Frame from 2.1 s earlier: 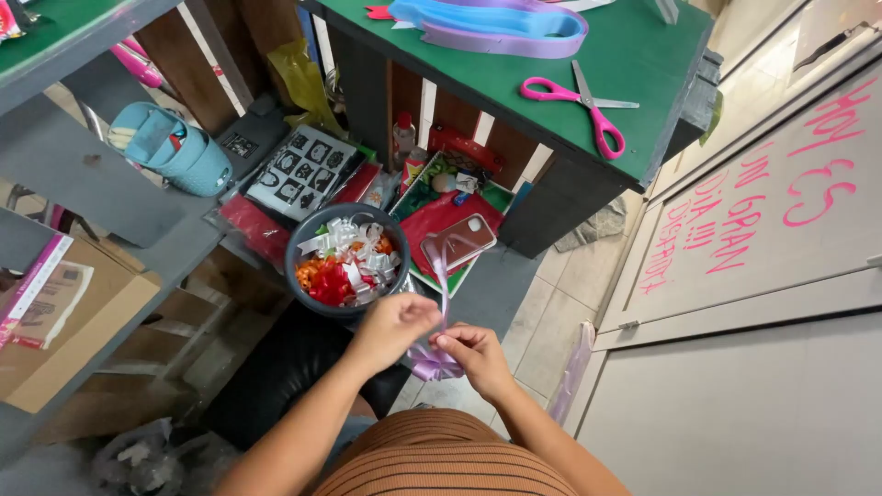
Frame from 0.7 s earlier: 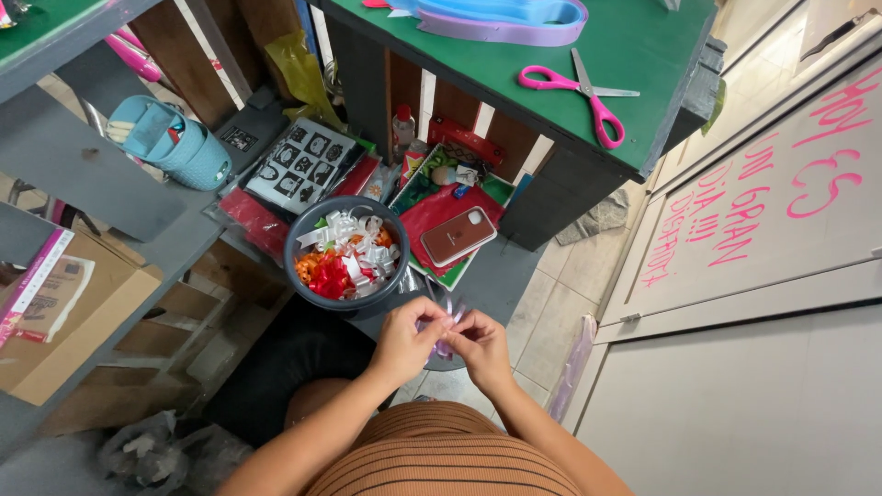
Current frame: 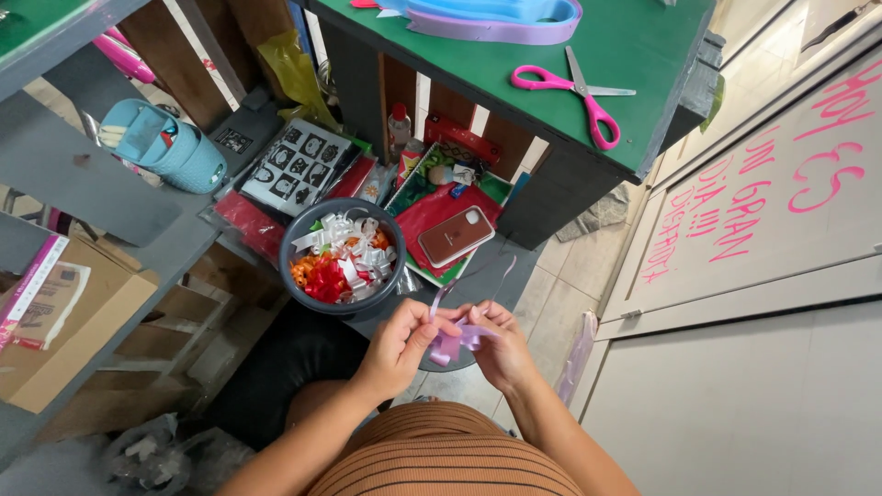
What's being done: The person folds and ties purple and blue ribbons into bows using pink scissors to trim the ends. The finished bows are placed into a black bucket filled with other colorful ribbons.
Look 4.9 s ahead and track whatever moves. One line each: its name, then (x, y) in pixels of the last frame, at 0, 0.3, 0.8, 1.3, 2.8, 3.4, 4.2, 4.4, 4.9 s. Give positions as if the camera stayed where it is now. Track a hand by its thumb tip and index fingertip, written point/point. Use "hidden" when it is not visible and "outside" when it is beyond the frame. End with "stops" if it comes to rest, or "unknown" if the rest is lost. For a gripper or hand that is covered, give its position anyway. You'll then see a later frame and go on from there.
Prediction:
purple ribbon bow: (452, 342) (451, 343) (448, 338) (443, 336) (446, 390) (453, 380) (457, 380) (459, 375) (476, 362)
left hand: (441, 323)/(435, 335) (437, 347)/(439, 347) (449, 353)/(441, 352) (449, 344)/(445, 348) (448, 329)/(441, 325) (451, 374)/(450, 365) (449, 382)/(448, 379) (435, 373)/(442, 354) (384, 333)/(382, 344)
right hand: (468, 305)/(472, 318) (466, 310)/(472, 321) (486, 281)/(472, 295) (463, 300)/(448, 309) (446, 361)/(445, 356) (458, 348)/(456, 342) (452, 369)/(447, 367) (457, 363)/(450, 359) (474, 336)/(473, 332)

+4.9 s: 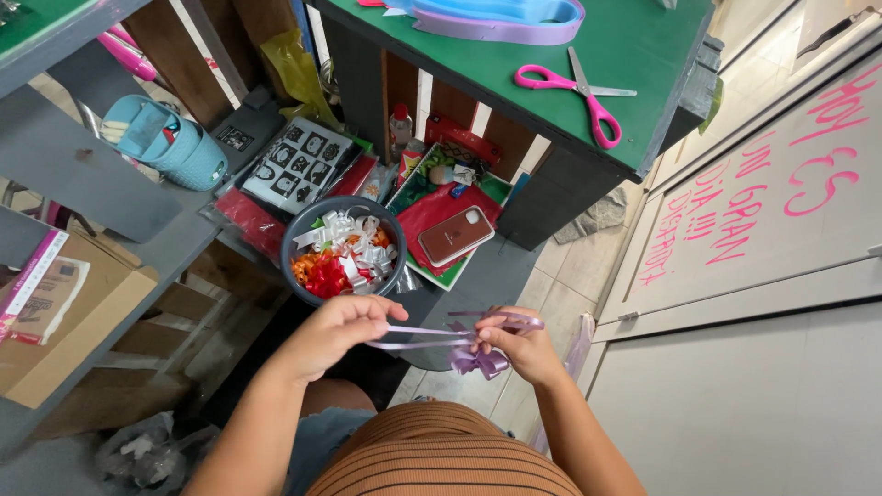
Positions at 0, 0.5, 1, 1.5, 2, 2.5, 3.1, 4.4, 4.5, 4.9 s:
purple ribbon bow: (477, 358) (472, 354) (449, 312) (452, 297) (453, 289) (460, 295) (444, 324) (494, 347) (494, 348) (496, 335)
pink scissors: (580, 92) (580, 92) (580, 92) (580, 92) (580, 92) (580, 92) (580, 92) (558, 125) (531, 156) (419, 393)
left hand: (386, 328)/(384, 340) (416, 331)/(408, 307) (415, 343)/(416, 341) (391, 311)/(392, 317) (385, 299)/(379, 313) (397, 309)/(397, 321) (459, 334)/(455, 344) (522, 118)/(523, 86) (499, 150)/(502, 124) (416, 362)/(424, 357)
right hand: (475, 334)/(474, 329) (480, 324)/(478, 317) (508, 315)/(504, 303) (536, 300)/(524, 282) (533, 297)/(526, 271) (523, 299)/(515, 277) (456, 342)/(455, 315) (514, 323)/(509, 325) (514, 321)/(508, 323) (510, 305)/(505, 312)

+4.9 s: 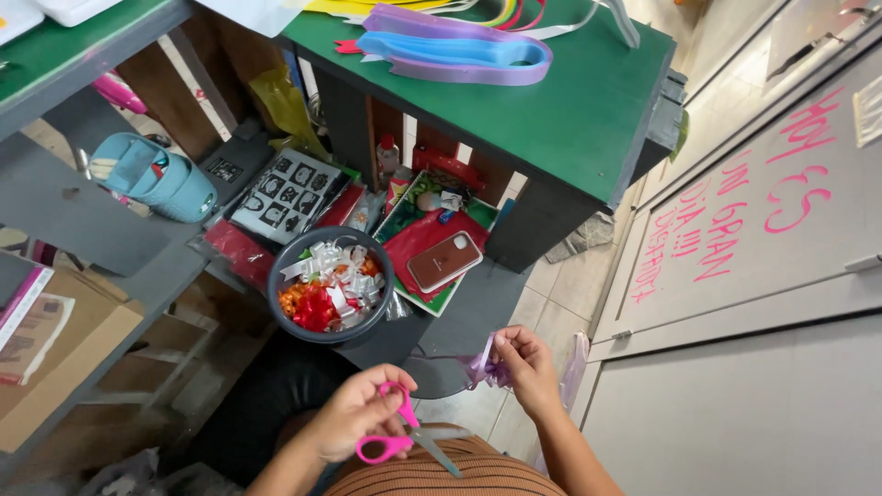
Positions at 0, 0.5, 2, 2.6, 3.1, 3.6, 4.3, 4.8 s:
purple ribbon bow: (484, 368) (472, 374) (443, 389) (432, 378) (435, 387) (438, 388) (473, 396) (453, 378)
pink scissors: (407, 430) (377, 384) (405, 359) (403, 366) (404, 366) (409, 369) (100, 276) (405, 363)
left hand: (403, 399)/(412, 392) (369, 351)/(376, 342) (423, 370)/(421, 357) (416, 362)/(425, 358) (415, 359)/(418, 360) (427, 370)/(432, 366) (109, 260)/(128, 253) (430, 373)/(433, 357)
right hand: (497, 337)/(493, 344) (484, 337)/(479, 348) (444, 352)/(441, 358) (428, 372)/(430, 368) (435, 364)/(430, 375) (436, 368)/(434, 379) (467, 373)/(466, 386) (451, 359)/(446, 362)

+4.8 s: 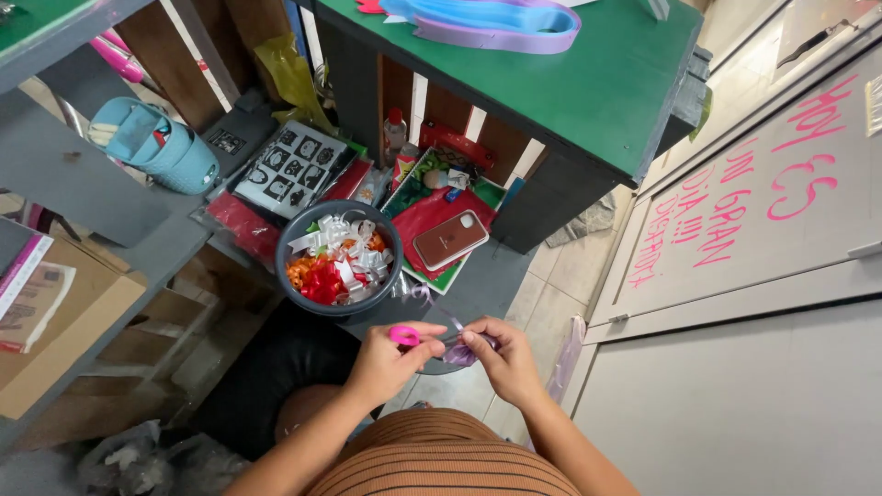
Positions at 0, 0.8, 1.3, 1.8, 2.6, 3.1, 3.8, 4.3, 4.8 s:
purple ribbon bow: (462, 353) (484, 365) (477, 327) (440, 345) (445, 371) (446, 369) (457, 372) (439, 371) (438, 369)
pink scissors: (413, 338) (31, 268) (398, 355) (414, 365) (377, 343) (387, 355) (357, 347) (320, 281) (410, 336)
left hand: (440, 348)/(443, 331) (38, 233)/(57, 217) (418, 373)/(424, 364) (445, 386)/(436, 389) (404, 356)/(401, 359) (409, 367)/(409, 369) (384, 352)/(381, 357) (356, 281)/(358, 281) (434, 344)/(435, 334)
right hand: (459, 334)/(454, 337) (483, 344)/(478, 355) (484, 305)/(479, 312) (498, 312)/(500, 301) (447, 344)/(447, 371) (450, 350)/(454, 372) (463, 347)/(448, 377) (440, 353)/(435, 366) (440, 346)/(440, 361)

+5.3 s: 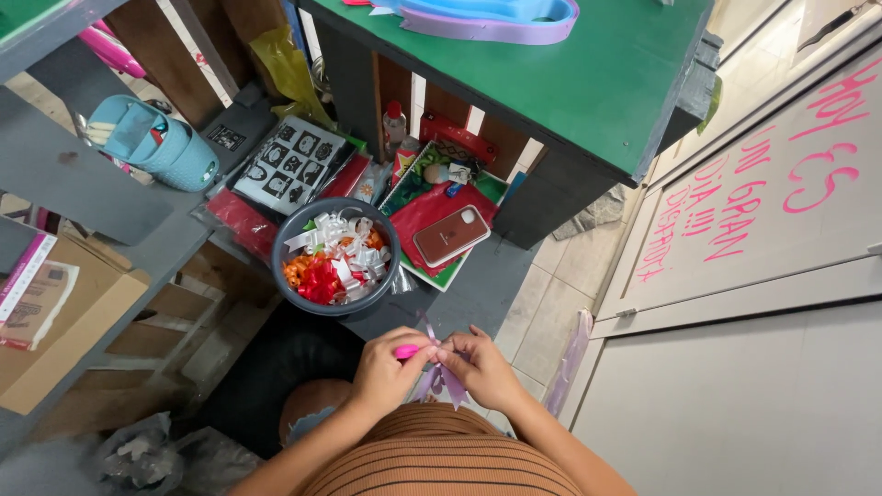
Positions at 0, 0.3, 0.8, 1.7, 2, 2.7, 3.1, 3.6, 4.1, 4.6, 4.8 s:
purple ribbon bow: (440, 375) (449, 377) (457, 366) (502, 385) (480, 361) (452, 375) (466, 394) (481, 358) (458, 301) (363, 257) (363, 257)
pink scissors: (411, 351) (387, 318) (392, 332) (34, 246) (332, 303) (415, 353) (341, 291) (220, 271) (211, 310) (202, 324) (207, 320)
left hand: (432, 347)/(435, 348) (399, 302)/(403, 304) (430, 346)/(435, 326) (49, 207)/(42, 193) (378, 310)/(372, 288) (438, 346)/(451, 344) (358, 262)/(365, 255) (250, 242)/(248, 239) (235, 284)/(234, 277) (225, 299)/(222, 292) (227, 294)/(227, 286)
right hand: (437, 350)/(439, 366) (435, 349)/(436, 365) (456, 338)/(452, 353) (489, 358)/(489, 374) (473, 339)/(467, 351) (445, 352)/(441, 362) (450, 368)/(449, 384) (478, 337)/(470, 346) (458, 276)/(450, 283) (397, 244)/(392, 238) (386, 260)/(368, 244)

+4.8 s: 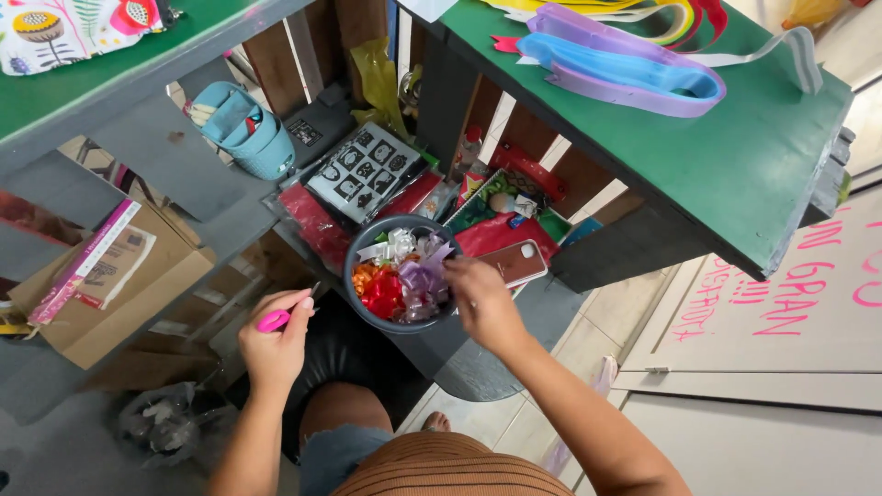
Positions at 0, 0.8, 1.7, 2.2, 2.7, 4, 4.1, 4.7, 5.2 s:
pink scissors: (280, 317) (308, 318) (325, 321) (344, 307) (559, 224) (703, 163) stops
flat purple ribbon strip: hidden hidden (616, 43) (710, 13) outside (546, 347) (544, 352) (539, 361) (539, 373)
left hand: (306, 297)/(308, 289) (333, 304)/(338, 296) (351, 309)/(356, 301) (371, 299)/(375, 292) (586, 232)/(603, 231) (557, 328)/(548, 333) (552, 331)/(545, 331) (528, 331)/(535, 330) (522, 347)/(531, 335)
right hand: (458, 288)/(444, 270) (415, 312)/(422, 289) (653, 101)/(659, 91) outside outside (555, 345)/(545, 337) (556, 342)/(544, 350) (540, 341)/(528, 336) (531, 359)/(523, 352)

